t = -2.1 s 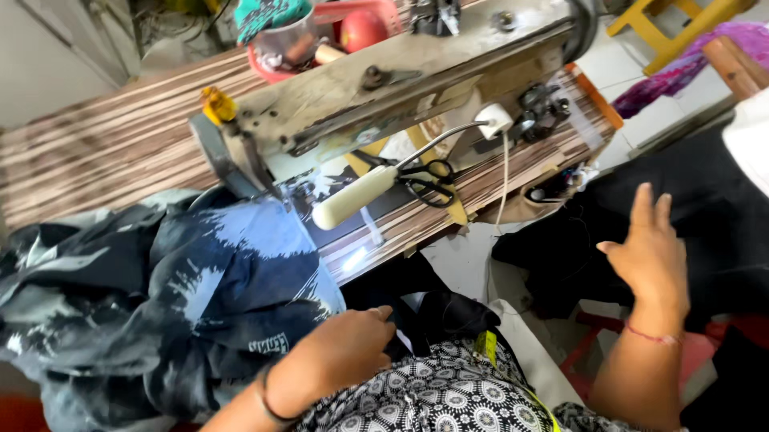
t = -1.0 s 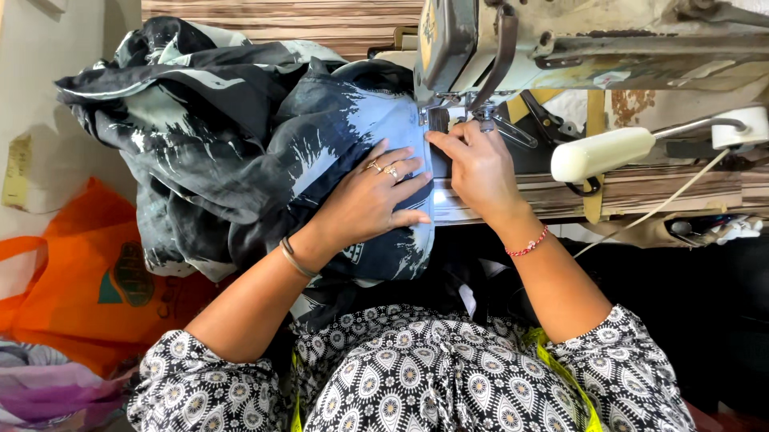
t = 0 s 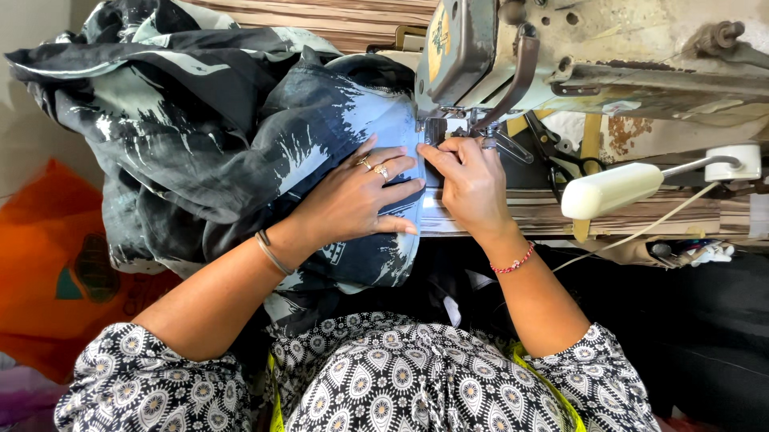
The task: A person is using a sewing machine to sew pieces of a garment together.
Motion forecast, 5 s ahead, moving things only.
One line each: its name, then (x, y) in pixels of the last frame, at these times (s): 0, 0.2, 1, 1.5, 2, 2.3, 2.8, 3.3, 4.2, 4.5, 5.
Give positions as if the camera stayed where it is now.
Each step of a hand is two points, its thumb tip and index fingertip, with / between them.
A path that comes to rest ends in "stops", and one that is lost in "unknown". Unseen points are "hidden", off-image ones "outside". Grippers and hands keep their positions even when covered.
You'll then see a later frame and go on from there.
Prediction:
left hand: (418, 232)/(417, 183) (419, 227)/(417, 179) (421, 199)/(421, 155) (426, 234)/(420, 172) (422, 257)/(422, 198) (421, 244)/(421, 189) (422, 226)/(422, 174) (423, 206)/(423, 161) (417, 214)/(406, 212) (397, 203)/(396, 206) (435, 240)/(417, 215)
right hand: (449, 154)/(422, 150) (452, 154)/(422, 144) (458, 157)/(428, 150) (446, 172)/(429, 190) (449, 160)/(424, 154) (449, 160)/(425, 153) (451, 158)/(426, 155) (452, 158)/(428, 152) (465, 154)/(443, 154) (419, 205)/(406, 185) (403, 320)/(410, 325)

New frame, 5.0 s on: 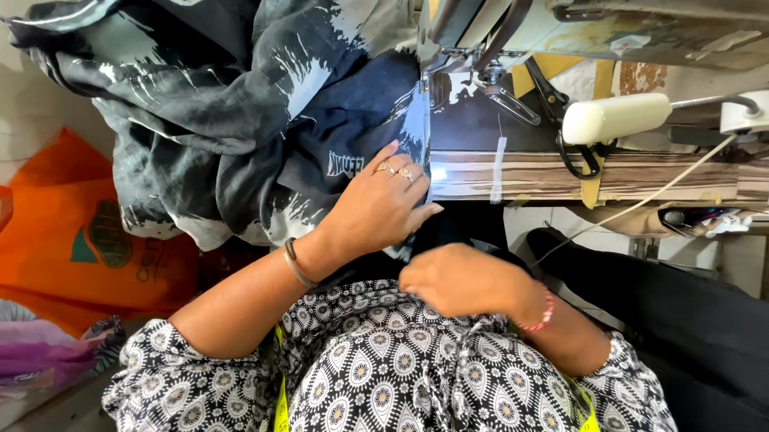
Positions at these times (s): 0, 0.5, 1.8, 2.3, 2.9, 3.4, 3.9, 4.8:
left hand: (441, 208)/(423, 182) (423, 220)/(419, 184) (423, 209)/(423, 169) (423, 195)/(424, 155) (425, 176)/(426, 139) (424, 169)/(423, 132) (422, 159)/(427, 121) (428, 140)/(431, 109)
right hand: (409, 287)/(415, 292) (454, 157)/(429, 152) (452, 123)/(429, 115) (454, 122)/(428, 115) (454, 120)/(431, 107) (456, 121)/(431, 110) (458, 119)/(430, 108) (599, 154)/(595, 134)

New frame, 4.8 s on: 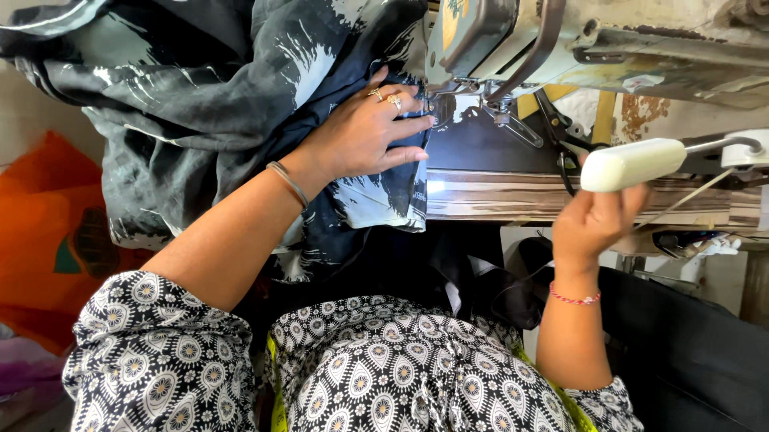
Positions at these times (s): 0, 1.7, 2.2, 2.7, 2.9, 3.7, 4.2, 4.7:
dark garment with pale splash print: (240, 118) (247, 108) (248, 114) (248, 133) (241, 136) (239, 150) (236, 154) (236, 159)
small metal thread snips: (520, 130) (520, 130) (520, 130) (520, 130) (497, 137) (403, 165) (401, 171) (425, 173)
left hand: (425, 154)/(429, 122) (426, 128)/(430, 116) (428, 123)/(418, 64) (410, 172)/(392, 109) (385, 150)/(384, 105) (384, 170)/(377, 166) stops

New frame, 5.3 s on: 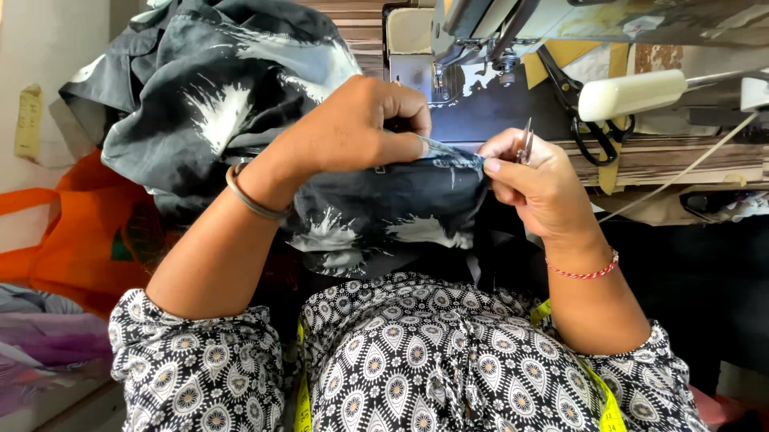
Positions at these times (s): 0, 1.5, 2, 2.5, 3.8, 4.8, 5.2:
dark garment with pale splash print: (282, 138) (262, 146) stops
small metal thread snips: (526, 144) (433, 157) (426, 156) (429, 156) (428, 155) (426, 159) (449, 173)
left hand: (413, 146)/(405, 149) (401, 132)/(413, 136) (399, 130)/(412, 135) (400, 132)/(412, 140) (401, 132)/(408, 145) (405, 143)/(409, 156) (406, 140)/(409, 155)
right hand: (486, 164)/(486, 163) (428, 163)/(434, 159) (425, 164)/(432, 159) (425, 162)/(431, 160) (424, 162)/(425, 163) (421, 165)/(424, 165) (418, 156)/(428, 145)

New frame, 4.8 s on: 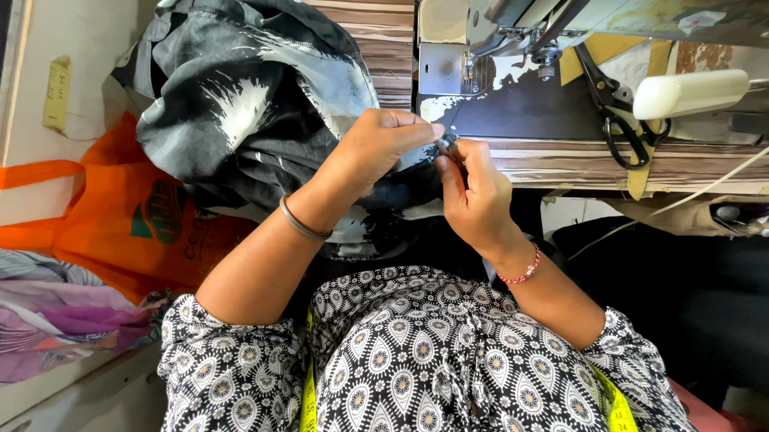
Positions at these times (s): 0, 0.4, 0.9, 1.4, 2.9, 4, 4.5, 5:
dark garment with pale splash print: (284, 132) (286, 131) (284, 123) (278, 132) (321, 145) (437, 199) (435, 186) (432, 191)
small metal thread snips: (452, 151) (477, 166) (469, 182) (473, 166) (528, 212) (627, 175) (569, 150) (507, 124)
left hand: (431, 133)/(433, 147) (431, 131)/(433, 146) (429, 124)/(431, 138) (426, 121)/(429, 139) (365, 36)/(333, 40) (431, 109)/(422, 120) (455, 62)/(442, 77) (452, 73)/(451, 70)
right hand: (445, 157)/(448, 157) (444, 148)/(456, 137) (443, 154)/(443, 163) (439, 140)/(448, 135) (502, 219)/(509, 221) (592, 176)/(598, 179) (575, 173)/(595, 159) (434, 117)/(439, 132)

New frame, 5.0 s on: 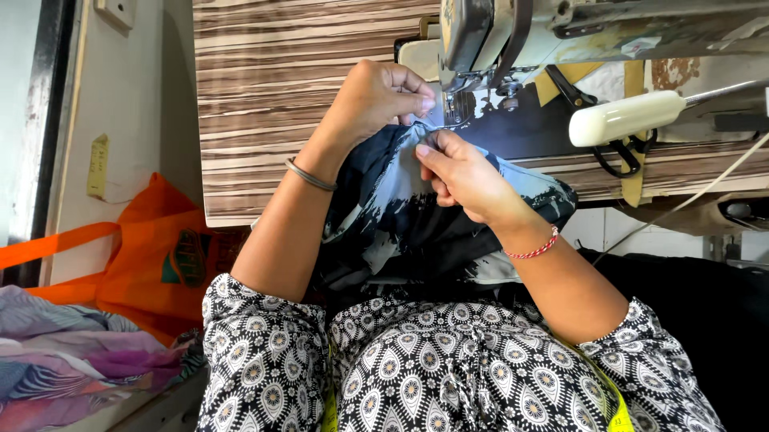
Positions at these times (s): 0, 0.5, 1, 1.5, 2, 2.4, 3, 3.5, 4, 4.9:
dark garment with pale splash print: (427, 214) (427, 217) (428, 220) (425, 229) (434, 221) (431, 225) (422, 229) (422, 229) (422, 229) (430, 219)
small metal thread snips: (490, 144) (423, 127) (472, 142) (515, 156) (544, 146) (463, 165) (456, 164) (455, 163) (459, 160) (518, 148)
left hand: (431, 106)/(429, 103) (434, 109)/(437, 105) (413, 82)/(415, 83) (424, 158)/(421, 149) (443, 142)/(441, 147) (442, 143)/(443, 146) (434, 145)/(435, 150) (435, 146)/(437, 150) (440, 154)/(448, 156) (413, 128)/(413, 137)
right hand: (420, 146)/(427, 159) (421, 133)/(416, 153) (434, 154)/(437, 170) (496, 161)/(500, 150) (518, 147)/(518, 139) (463, 174)/(460, 174) (456, 168)/(456, 166) (454, 169)/(455, 167) (455, 166)/(457, 163) (497, 160)/(496, 156)

